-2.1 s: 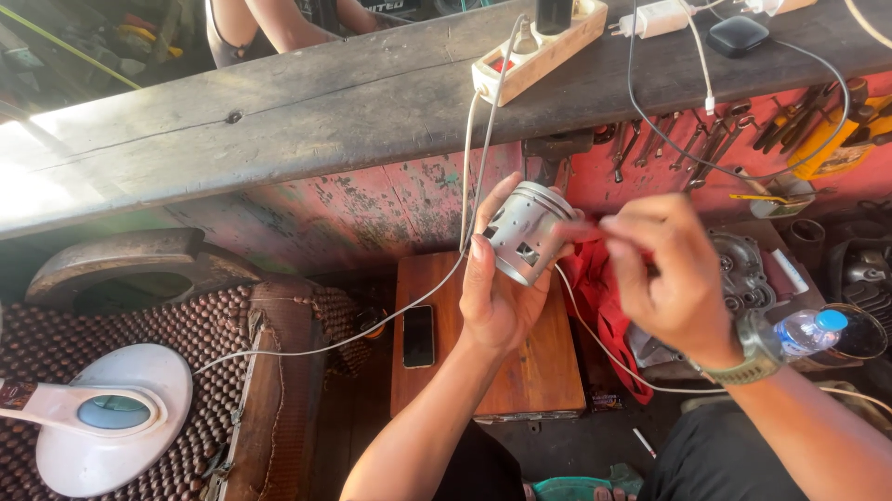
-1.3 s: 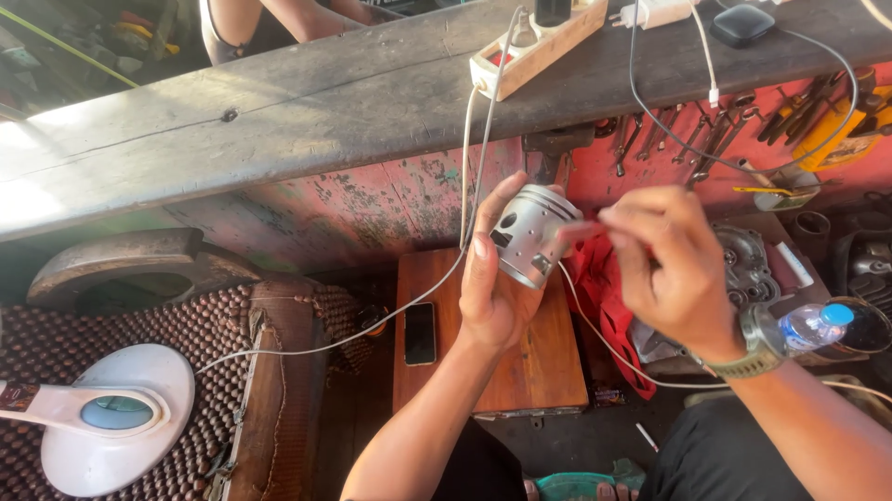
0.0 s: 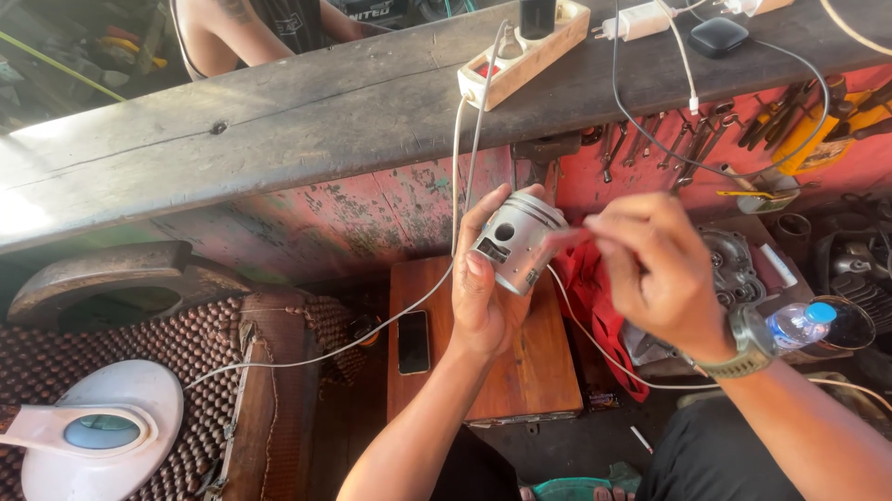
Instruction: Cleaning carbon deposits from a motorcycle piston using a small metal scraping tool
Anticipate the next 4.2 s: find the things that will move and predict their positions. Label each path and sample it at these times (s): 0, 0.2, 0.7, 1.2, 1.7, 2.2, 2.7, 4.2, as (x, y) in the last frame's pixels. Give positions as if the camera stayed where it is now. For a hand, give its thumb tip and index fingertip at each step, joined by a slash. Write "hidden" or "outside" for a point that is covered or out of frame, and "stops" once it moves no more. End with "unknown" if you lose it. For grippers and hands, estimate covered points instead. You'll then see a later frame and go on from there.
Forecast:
small red scrubbing brush: (584, 234) (576, 247) (592, 225) (605, 217) (578, 254) (586, 242) (597, 224) (596, 222)
left hand: (479, 259)/(503, 189) (483, 258)/(509, 186) (478, 253)/(509, 190) (497, 258)/(516, 195) (500, 257)/(508, 192) (491, 254)/(506, 195) stops
right hand: (601, 236)/(594, 220) (594, 250)/(583, 234) (609, 233)/(600, 214) (623, 225)/(627, 205) (598, 254)/(598, 243) (604, 245)/(601, 236) (612, 225)/(615, 214) (612, 224)/(611, 211)

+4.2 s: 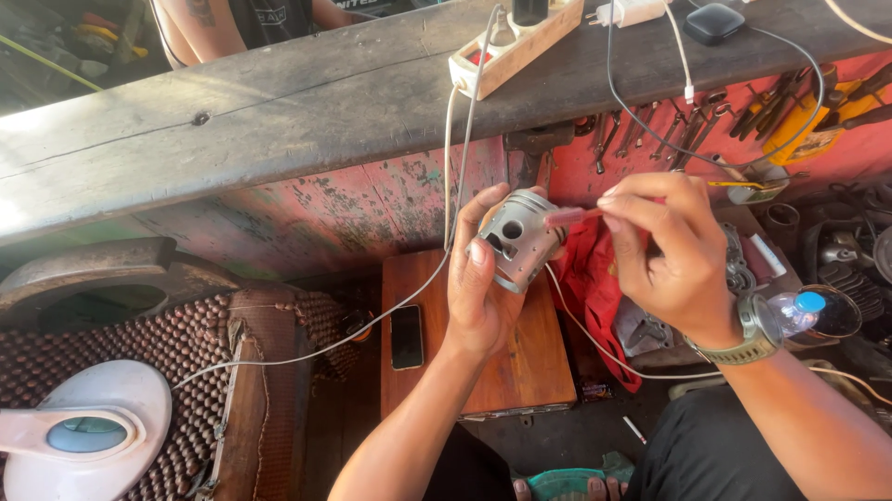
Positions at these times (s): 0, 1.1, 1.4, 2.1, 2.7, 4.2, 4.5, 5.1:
silver motorcycle piston: (519, 239) (514, 238) (510, 237) (496, 224) (488, 220) (509, 233) stops
small red scrubbing brush: (592, 213) (565, 253) (562, 249) (583, 205) (567, 216) (584, 222) (591, 215) (564, 253)
left hand: (483, 245)/(500, 187) (489, 256)/(490, 191) (480, 252)/(495, 191) (464, 244)/(464, 168) (449, 244)/(464, 175) (491, 253)/(490, 183) (505, 257)/(487, 183) (489, 260)/(503, 175)
right hand: (609, 214)/(608, 201) (589, 253)/(579, 241) (592, 253)/(577, 235) (607, 219)/(598, 194) (597, 220)/(583, 204) (608, 226)/(600, 206) (611, 224)/(601, 210) (585, 254)/(574, 233)

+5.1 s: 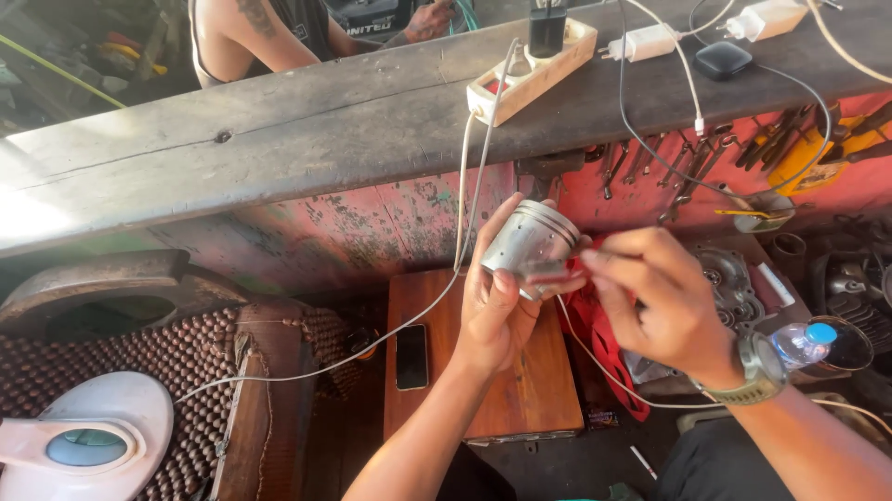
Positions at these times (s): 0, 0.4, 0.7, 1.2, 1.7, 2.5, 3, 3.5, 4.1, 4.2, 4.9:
small red scrubbing brush: (577, 273) (600, 242) (602, 240) (581, 268) (590, 260) (612, 233) (589, 260) (581, 265) (576, 275) (581, 264) (605, 247)
left hand: (506, 278)/(518, 195) (508, 284)/(511, 193) (500, 282)/(509, 191) (498, 282)/(508, 192) (506, 285)/(511, 190) (505, 284)/(510, 189) (504, 281)/(510, 190) (495, 279)/(508, 192) (470, 259)/(508, 194) (463, 257)/(508, 194) (468, 262)/(513, 196)
right hand: (597, 274)/(588, 253) (614, 255)/(604, 236) (619, 247)/(610, 228) (598, 271)/(589, 257) (608, 269)/(595, 251) (625, 245)/(615, 226) (605, 265)/(593, 249) (599, 272)/(582, 255) (591, 279)/(581, 267) (601, 271)/(588, 257) (618, 261)/(605, 238)

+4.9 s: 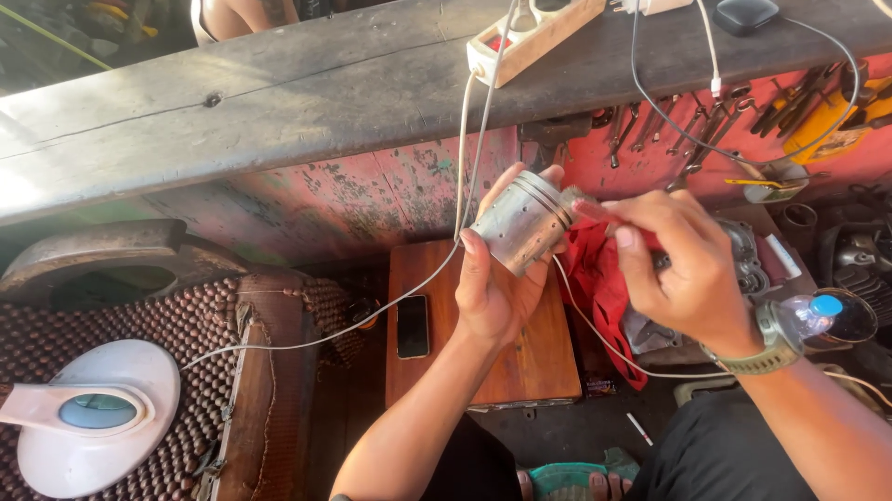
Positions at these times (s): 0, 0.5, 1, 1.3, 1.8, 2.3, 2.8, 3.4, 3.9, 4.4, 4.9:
small red scrubbing brush: (612, 217) (598, 228) (582, 245) (578, 249) (609, 217) (593, 235) (585, 246) (602, 234) (621, 208) (594, 243) (615, 218)
left hand: (469, 231)/(517, 164) (462, 227)/(512, 159) (468, 229)/(515, 163) (464, 228)/(515, 162) (473, 228)/(518, 163) (465, 233)/(514, 165) (477, 233)/(517, 167) (479, 233)/(521, 169) (477, 231)/(522, 166) (480, 229)/(522, 167) (490, 241)/(524, 169)
right hand: (626, 232)/(612, 207) (609, 234)/(583, 224) (596, 252)/(586, 238) (593, 253)/(583, 238) (622, 229)/(600, 214) (608, 238)/(593, 226) (607, 248)/(587, 231) (622, 235)/(622, 220) (640, 214)/(643, 197) (612, 243)/(609, 229) (636, 221)/(635, 204)

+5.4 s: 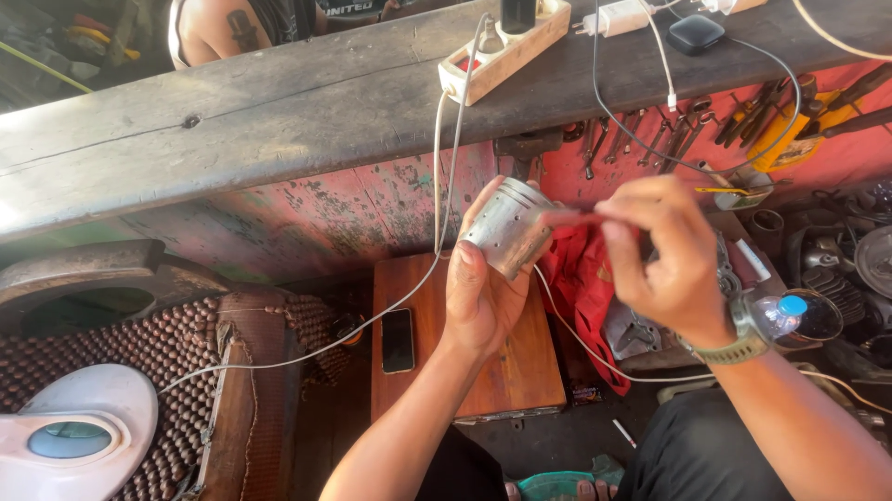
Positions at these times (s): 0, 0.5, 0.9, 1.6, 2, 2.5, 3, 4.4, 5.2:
small red scrubbing brush: (590, 218) (569, 245) (579, 226) (601, 213) (575, 246) (594, 215) (558, 263) (573, 235) (591, 217)
left hand: (461, 247)/(495, 178) (460, 245)/(500, 174) (469, 242)/(498, 174) (463, 231)/(500, 177) (460, 228)/(500, 179) (466, 233)/(495, 179) (464, 229)/(495, 183) (493, 262)/(492, 167) (483, 253)/(488, 167)
right hand: (608, 216)/(598, 204) (588, 236)/(577, 228) (602, 222)/(590, 212) (622, 214)/(620, 201) (601, 238)/(591, 229) (617, 214)/(614, 202) (580, 256)/(569, 245) (596, 236)/(587, 222) (604, 221)/(598, 204)

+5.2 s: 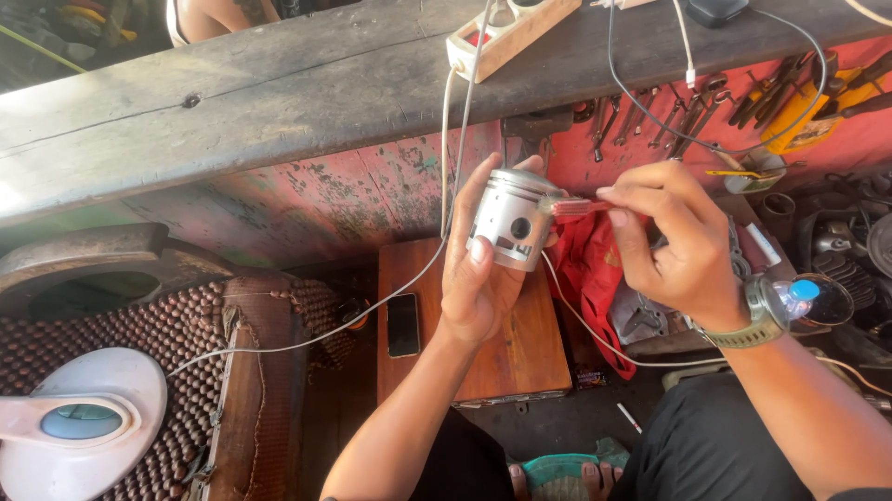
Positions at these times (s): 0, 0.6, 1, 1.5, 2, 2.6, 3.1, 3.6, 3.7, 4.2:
silver motorcycle piston: (513, 218) (537, 227) (543, 236) (545, 226) (546, 227) (543, 223) (542, 224) (538, 225) stops
small red scrubbing brush: (601, 206) (606, 218) (610, 206) (605, 212) (605, 197) (602, 201) (596, 210) (611, 188) (600, 203) (599, 191)
left hand: (489, 244)/(493, 154) (567, 278)/(501, 160) (590, 296)/(517, 183) (594, 289)/(516, 181) (586, 284)/(515, 181) (589, 276)/(514, 176) (592, 277)/(516, 182) (591, 263)/(515, 181) (593, 263)/(515, 182) (589, 255)/(523, 184)
right hand: (614, 210)/(609, 193) (617, 213)/(607, 199) (612, 200)/(607, 187) (615, 209)/(601, 187) (616, 195)/(608, 174) (614, 197)/(600, 176) (616, 200)/(600, 179) (624, 186)/(612, 169) (616, 198)/(602, 178) (611, 189)/(598, 171)

